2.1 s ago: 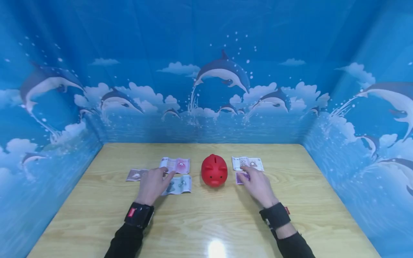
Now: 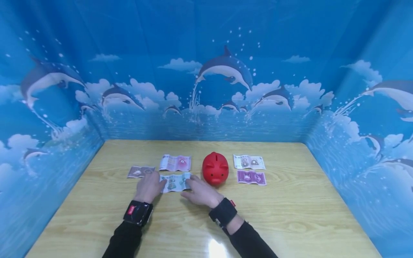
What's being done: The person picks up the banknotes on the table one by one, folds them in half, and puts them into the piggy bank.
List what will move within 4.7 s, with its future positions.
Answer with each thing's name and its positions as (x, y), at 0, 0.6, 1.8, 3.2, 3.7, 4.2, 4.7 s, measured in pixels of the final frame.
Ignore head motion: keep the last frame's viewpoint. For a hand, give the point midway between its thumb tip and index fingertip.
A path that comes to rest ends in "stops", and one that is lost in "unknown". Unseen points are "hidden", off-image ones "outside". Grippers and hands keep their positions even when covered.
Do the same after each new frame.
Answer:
pale blue-green banknote: (176, 183) (177, 183) (179, 165) (188, 162) (187, 163) (187, 163) (190, 161)
left hand: (161, 184) (163, 180) (165, 161) (182, 162) (184, 163) stops
right hand: (182, 188) (183, 188) (186, 172) (190, 163) stops

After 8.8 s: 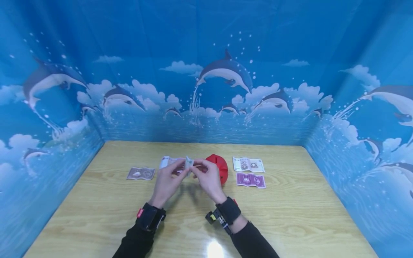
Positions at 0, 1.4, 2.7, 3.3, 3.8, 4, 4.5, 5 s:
pale blue-green banknote: (188, 163) (190, 163) (194, 162) (197, 159) (199, 157) (201, 156) (207, 154) (213, 152)
left hand: (187, 165) (189, 168) (190, 172) (193, 168) (195, 166) (197, 165) (203, 161) (208, 159)
right hand: (189, 165) (190, 163) (189, 164) (191, 162) (193, 160) (196, 159) (201, 157) (207, 153)

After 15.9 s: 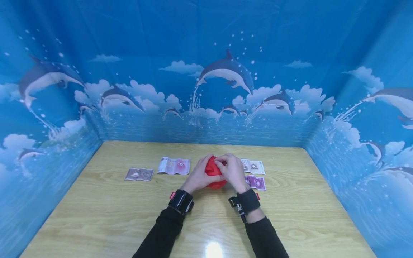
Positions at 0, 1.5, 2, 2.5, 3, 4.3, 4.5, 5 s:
left hand: (217, 165) (201, 171) (182, 165) (171, 168) (171, 175) (169, 168) stops
right hand: (214, 160) (211, 159) (200, 164) (182, 179) (177, 178) (178, 183) (178, 183) (180, 177)

